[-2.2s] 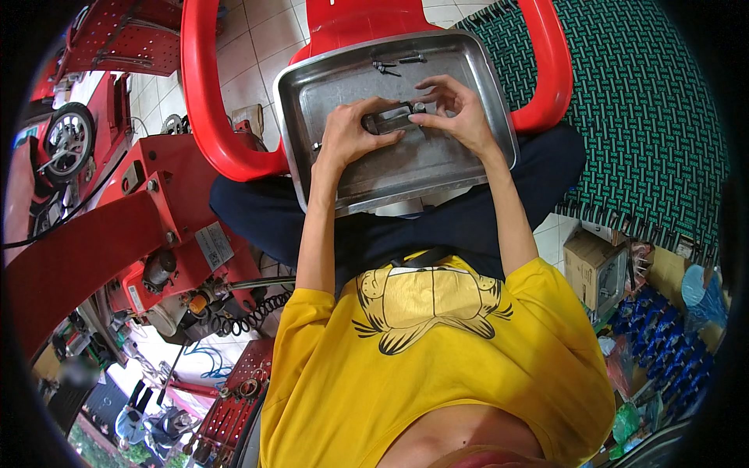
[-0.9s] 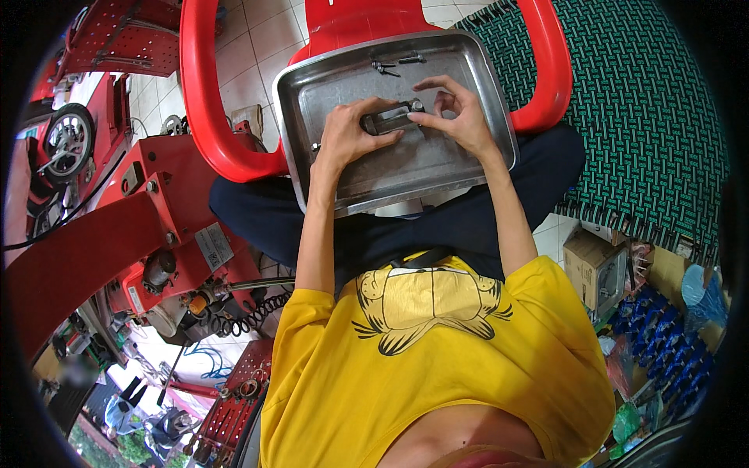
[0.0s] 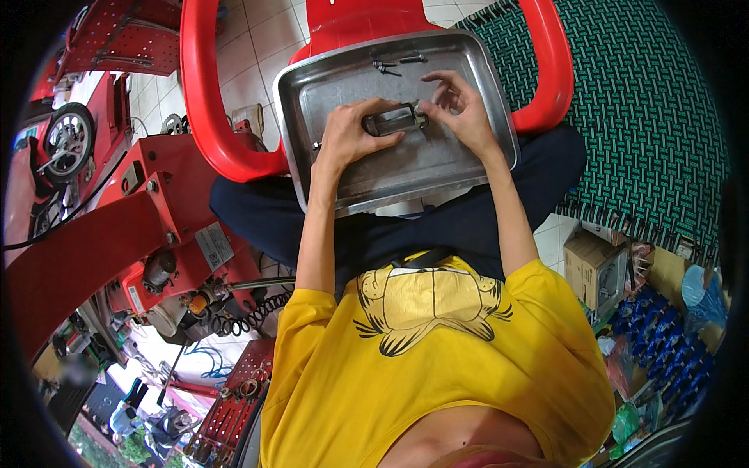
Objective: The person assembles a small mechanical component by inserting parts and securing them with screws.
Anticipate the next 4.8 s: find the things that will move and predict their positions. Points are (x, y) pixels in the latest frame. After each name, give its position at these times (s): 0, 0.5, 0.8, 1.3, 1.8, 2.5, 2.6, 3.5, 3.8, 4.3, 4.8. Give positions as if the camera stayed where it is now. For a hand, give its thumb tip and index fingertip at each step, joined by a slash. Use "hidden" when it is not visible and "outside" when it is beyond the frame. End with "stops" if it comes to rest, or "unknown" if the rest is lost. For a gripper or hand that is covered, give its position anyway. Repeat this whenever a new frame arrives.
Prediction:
cylindrical metal puller body: (394, 118) (394, 118) (394, 118) (395, 118) (397, 116) (392, 112) (396, 122) (391, 120) (387, 116) (379, 104) (392, 110)
silver hex bolt: (419, 109) (418, 109) (417, 107) (418, 106) (417, 105) (355, 120) (356, 133) (358, 136) (390, 153) (418, 107) (430, 109)
left hand: (399, 134)/(393, 105) (399, 134)/(393, 105) (399, 133)/(392, 105) (399, 133)/(393, 104) (403, 135)/(391, 102) (405, 147)/(388, 104) (404, 154)/(386, 105) (410, 150)/(386, 107) (420, 128)/(397, 100) (400, 102)/(381, 91) (403, 117)/(394, 105)
right hand: (420, 105)/(422, 78) (416, 116)/(417, 86) (416, 113)/(416, 86) (428, 95)/(428, 80) (448, 76)/(442, 71) (445, 78)/(443, 74) (442, 79)/(441, 77) (434, 84)/(432, 80) (444, 98)/(447, 85) (420, 114)/(427, 101) (426, 113)/(429, 110)

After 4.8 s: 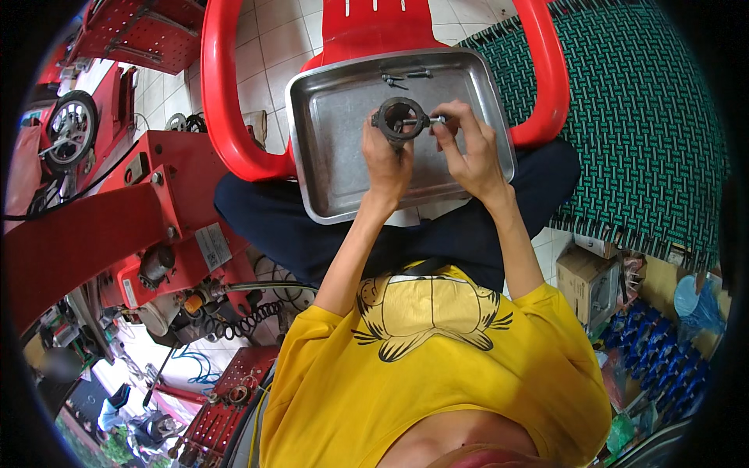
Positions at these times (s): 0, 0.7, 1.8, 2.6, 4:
cylindrical metal puller body: (399, 121) (406, 130) (390, 142) (372, 99) (386, 121)
silver hex bolt: (418, 74) (418, 74) (426, 83) (408, 89) (413, 96)
silver hex bolt: (437, 121) (441, 133) (405, 114) hidden (370, 101)
left hand: (409, 128)/(401, 116) (413, 134)/(407, 122) (419, 149)/(395, 117) (397, 97)/(372, 97) (371, 102)/(393, 117)
right hand: (433, 123)/(436, 121) (435, 133)/(440, 134) (421, 87)/(430, 74) (421, 103)/(419, 94) (418, 100)/(421, 95)

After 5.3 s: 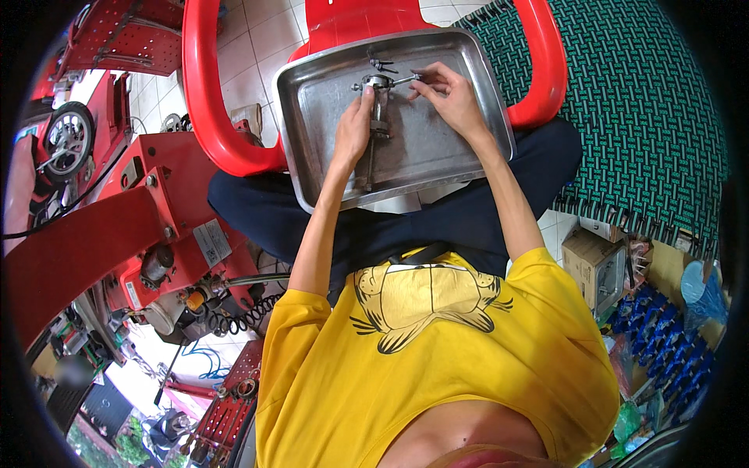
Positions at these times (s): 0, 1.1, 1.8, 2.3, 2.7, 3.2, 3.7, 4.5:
cylindrical metal puller body: (378, 108) (380, 106) (380, 104) (380, 106) (391, 117) (393, 128) stops
silver hex bolt: (406, 80) (405, 85) (404, 85) (405, 85) (418, 124) (422, 134) stops
silver hex bolt: (357, 88) (357, 87) (357, 87) (359, 87) (383, 93) (383, 105) stops
left hand: (364, 89)/(377, 107) (369, 90)/(370, 109) (367, 91)/(372, 110) (369, 89)/(377, 105) (390, 104)/(380, 126) (388, 114)/(382, 139) stops
right hand: (413, 82)/(417, 78) (414, 80)/(425, 89) (414, 84)/(423, 89) (413, 83)/(424, 84) (427, 133)/(440, 139) (428, 145)/(442, 143) (425, 136)/(441, 141) (423, 139)/(441, 140)

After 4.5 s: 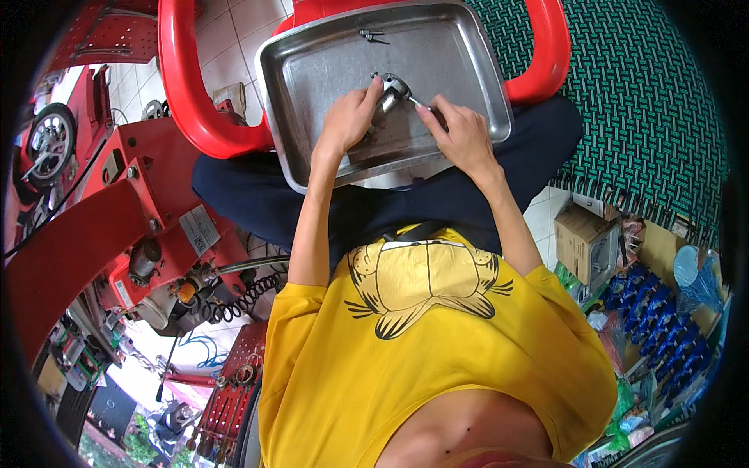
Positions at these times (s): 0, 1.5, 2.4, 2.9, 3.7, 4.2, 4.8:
cylindrical metal puller body: (386, 101) (386, 102) (386, 101) (387, 102) (391, 100) (390, 103) (391, 122)
silver hex bolt: (417, 103) (417, 106) (418, 104) (414, 103) (417, 103) (441, 97) (437, 112)
silver hex bolt: (374, 75) (376, 78) (377, 77) (378, 78) (378, 74) (349, 109) (352, 134)
left hand: (378, 83)/(371, 111) (376, 82)/(377, 111) (380, 80)/(375, 109) (379, 82)/(372, 108) (381, 83)/(379, 103) (402, 136)/(378, 88) (402, 152)/(378, 95)
right hand: (418, 114)/(436, 115) (415, 119)/(433, 115) (417, 112)/(434, 116) (416, 115)/(434, 112) (420, 109)/(432, 105) (444, 93)/(442, 96) (439, 114)/(444, 104)

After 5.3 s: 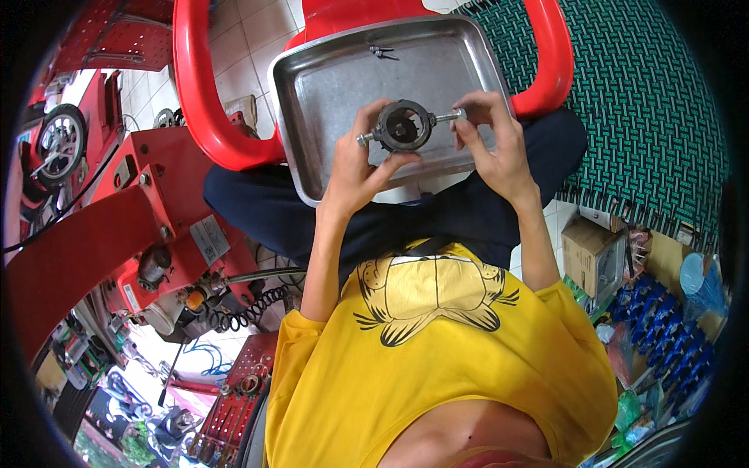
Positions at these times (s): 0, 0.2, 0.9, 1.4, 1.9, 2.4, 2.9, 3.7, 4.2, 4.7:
right hand: (458, 118)/(459, 112) (458, 112)/(457, 111) (455, 102)/(451, 104) (446, 115)/(451, 104) (447, 125)/(454, 95) (444, 123)/(466, 70) (442, 122)/(460, 75) (443, 128)/(452, 96) (444, 127)/(452, 110) (447, 128)/(456, 113)

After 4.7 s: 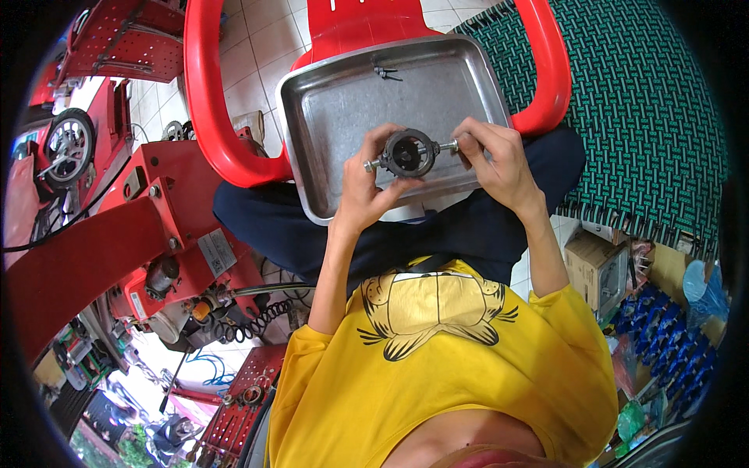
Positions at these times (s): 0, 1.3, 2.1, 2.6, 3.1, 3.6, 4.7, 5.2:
right hand: (448, 150)/(457, 135) (439, 152)/(444, 130) (447, 157)/(453, 136) (450, 158)/(461, 119) (448, 159)/(453, 136) stops

